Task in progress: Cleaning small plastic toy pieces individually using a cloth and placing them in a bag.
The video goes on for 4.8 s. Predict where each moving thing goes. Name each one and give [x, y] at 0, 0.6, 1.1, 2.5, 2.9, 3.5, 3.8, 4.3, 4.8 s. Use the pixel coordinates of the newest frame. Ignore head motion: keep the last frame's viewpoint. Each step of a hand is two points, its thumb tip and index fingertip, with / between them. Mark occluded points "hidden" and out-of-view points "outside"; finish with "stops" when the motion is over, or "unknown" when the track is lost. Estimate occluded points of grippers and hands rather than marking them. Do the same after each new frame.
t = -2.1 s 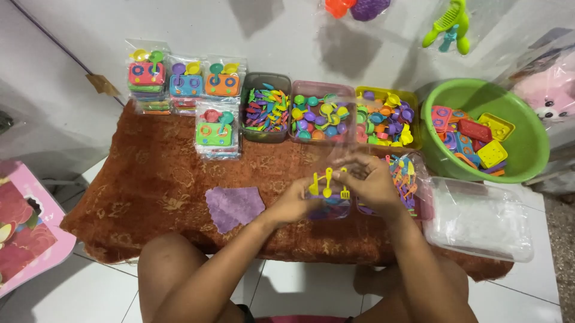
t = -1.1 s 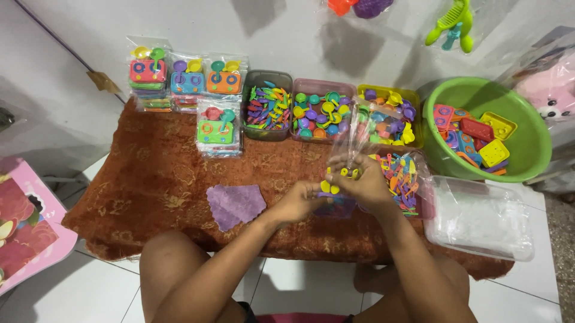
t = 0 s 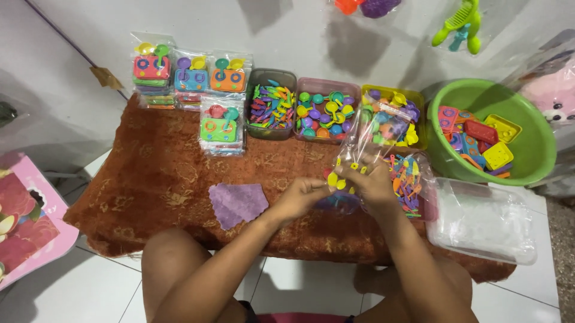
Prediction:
clear plastic bag with purple toy stove and utensils: [354, 166] [351, 170] [351, 170] [346, 167] [347, 169] [348, 169] [330, 162] [320, 146] [320, 146]
left hand: [331, 191]/[337, 188] [330, 195]/[336, 180] [329, 193]/[334, 176] [324, 191]/[332, 171] [325, 193]/[331, 173] [323, 193]/[331, 171] [317, 178]/[322, 164] [300, 157]/[310, 154] [321, 169]/[314, 160]
right hand: [339, 170]/[345, 161] [346, 164]/[348, 159] [351, 164]/[352, 159] [350, 165]/[350, 160] [343, 167]/[342, 164] [340, 174]/[344, 163] [354, 160]/[355, 155] [341, 178]/[340, 159] [337, 178]/[339, 161]

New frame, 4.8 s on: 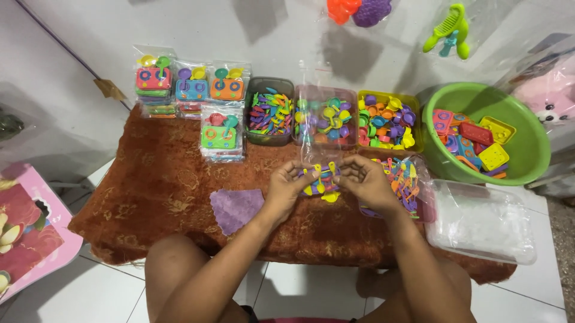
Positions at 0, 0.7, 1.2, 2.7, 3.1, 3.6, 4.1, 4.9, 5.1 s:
clear plastic bag with purple toy stove and utensils: [319, 151] [337, 161] [310, 165] [339, 192] [341, 194] [343, 195] [341, 193] [336, 190] [336, 188]
red toy pan: hidden hidden [332, 177] [375, 137] [384, 142] [385, 143] [366, 164] [349, 175] [346, 180]
left hand: [320, 173]/[313, 165] [320, 181]/[306, 150] [293, 161]/[303, 152] [327, 193]/[338, 198] [332, 196]/[342, 205] [331, 196]/[343, 203] [329, 190]/[340, 190] [325, 187]/[335, 180] [325, 184]/[337, 175]
right hand: [336, 182]/[338, 165] [336, 166]/[340, 169] [335, 171]/[334, 169] [372, 148]/[376, 138] [378, 153]/[386, 146] [378, 153]/[388, 140] [369, 162]/[378, 158] [354, 164]/[355, 162] [353, 165]/[362, 141]

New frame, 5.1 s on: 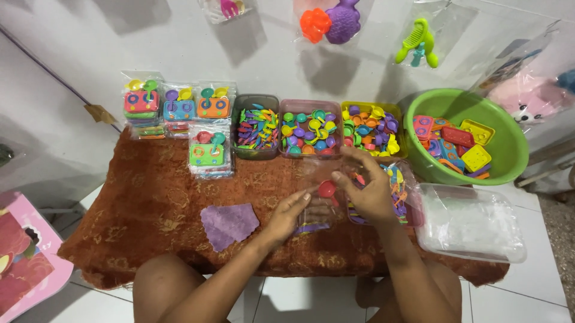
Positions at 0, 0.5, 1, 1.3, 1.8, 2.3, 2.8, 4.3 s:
clear plastic bag with purple toy stove and utensils: [318, 199] [317, 200] [326, 194] [325, 194] [312, 181] [311, 182] [296, 177] [320, 184]
red toy pan: [327, 190] [328, 189] [336, 184] [322, 192] [305, 179] [310, 186] [292, 169] [319, 184]
left hand: [308, 195]/[320, 187] [315, 203]/[319, 185] [321, 221]/[327, 200] [321, 218]/[325, 198] [306, 191]/[308, 182] [293, 181]/[306, 177] [273, 168]/[285, 166] [303, 197]/[305, 177]
right hand: [331, 175]/[338, 153] [332, 177]/[333, 173] [339, 170]/[341, 163] [338, 172]/[337, 162] [329, 184]/[332, 174] [327, 186]/[330, 176] [317, 203]/[317, 185] [323, 177]/[321, 169]

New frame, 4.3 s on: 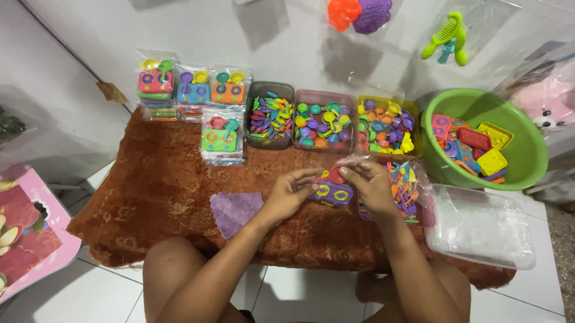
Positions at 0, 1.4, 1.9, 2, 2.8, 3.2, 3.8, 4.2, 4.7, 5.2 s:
clear plastic bag with purple toy stove and utensils: [337, 176] [335, 163] [333, 164] [333, 164] [329, 170] [326, 165] [301, 168] [307, 169] [329, 185] [331, 191]
red toy pan: [336, 175] [334, 170] [335, 172] [333, 170] [327, 180] [321, 182] [297, 184] [300, 187] [311, 212] [313, 215]
yellow toy pot: [331, 202] [331, 202] [331, 202] hidden hidden hidden [327, 201] [331, 192] [369, 145] [353, 172]
left hand: [318, 187]/[322, 167] [309, 176]/[315, 169] [316, 184]/[319, 168] [314, 183]/[317, 167] [317, 192]/[319, 171] [325, 188]/[325, 167] [295, 158]/[302, 152] [304, 163]/[308, 159] [326, 191]/[328, 186] [327, 192]/[329, 189]
right hand: [341, 168]/[339, 161] [344, 169]/[343, 163] [343, 166]/[343, 164] [341, 167]/[341, 164] [332, 171]/[336, 173] [329, 174]/[331, 170] [332, 197]/[334, 195] [336, 196]/[332, 191] [385, 151]/[372, 139] [356, 173]/[366, 168]

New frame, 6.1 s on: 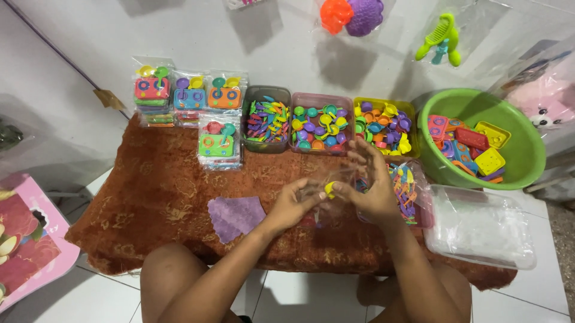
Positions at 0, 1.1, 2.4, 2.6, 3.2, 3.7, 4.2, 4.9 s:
clear plastic bag with purple toy stove and utensils: [325, 196] [333, 181] [336, 189] [336, 188] [336, 191] [331, 188] [327, 184] [320, 177]
red toy pan: [308, 218] [324, 200] [315, 205] [316, 207] [318, 210] [316, 205] [314, 198] [308, 195]
yellow toy pot: [331, 189] [356, 172] [354, 183] [353, 185] [348, 192] [335, 196] [332, 192] [322, 185]
left hand: [326, 199]/[325, 184] [327, 210]/[324, 176] [333, 213]/[330, 208] [335, 217]/[338, 212] [332, 218]/[335, 210] [332, 215]/[334, 203] [329, 206]/[326, 189] [310, 185]/[318, 180]
right hand: [330, 187]/[358, 139] [357, 162]/[357, 155] [358, 167]/[361, 165] [351, 170]/[358, 165] [356, 168]/[361, 164] [340, 180]/[343, 164] [347, 172]/[346, 171] [337, 188]/[338, 178]

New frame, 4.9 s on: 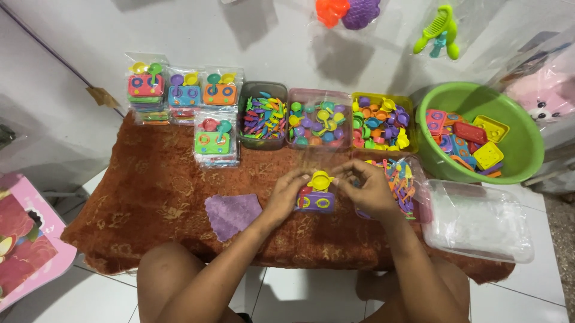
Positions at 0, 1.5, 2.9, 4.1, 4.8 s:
red toy pan: [305, 191] [304, 188] [309, 195] [307, 181] [304, 174]
yellow toy pot: [320, 181] [319, 186] [324, 195] [325, 179] [322, 174]
left hand: [307, 181]/[316, 176] [305, 172]/[315, 171] [313, 180]/[320, 181] [304, 170]/[303, 164] [297, 165]/[295, 159]
right hand: [335, 184]/[335, 174] [331, 182]/[335, 168] [328, 182]/[333, 190] [339, 167]/[339, 162] [338, 168]/[344, 154]

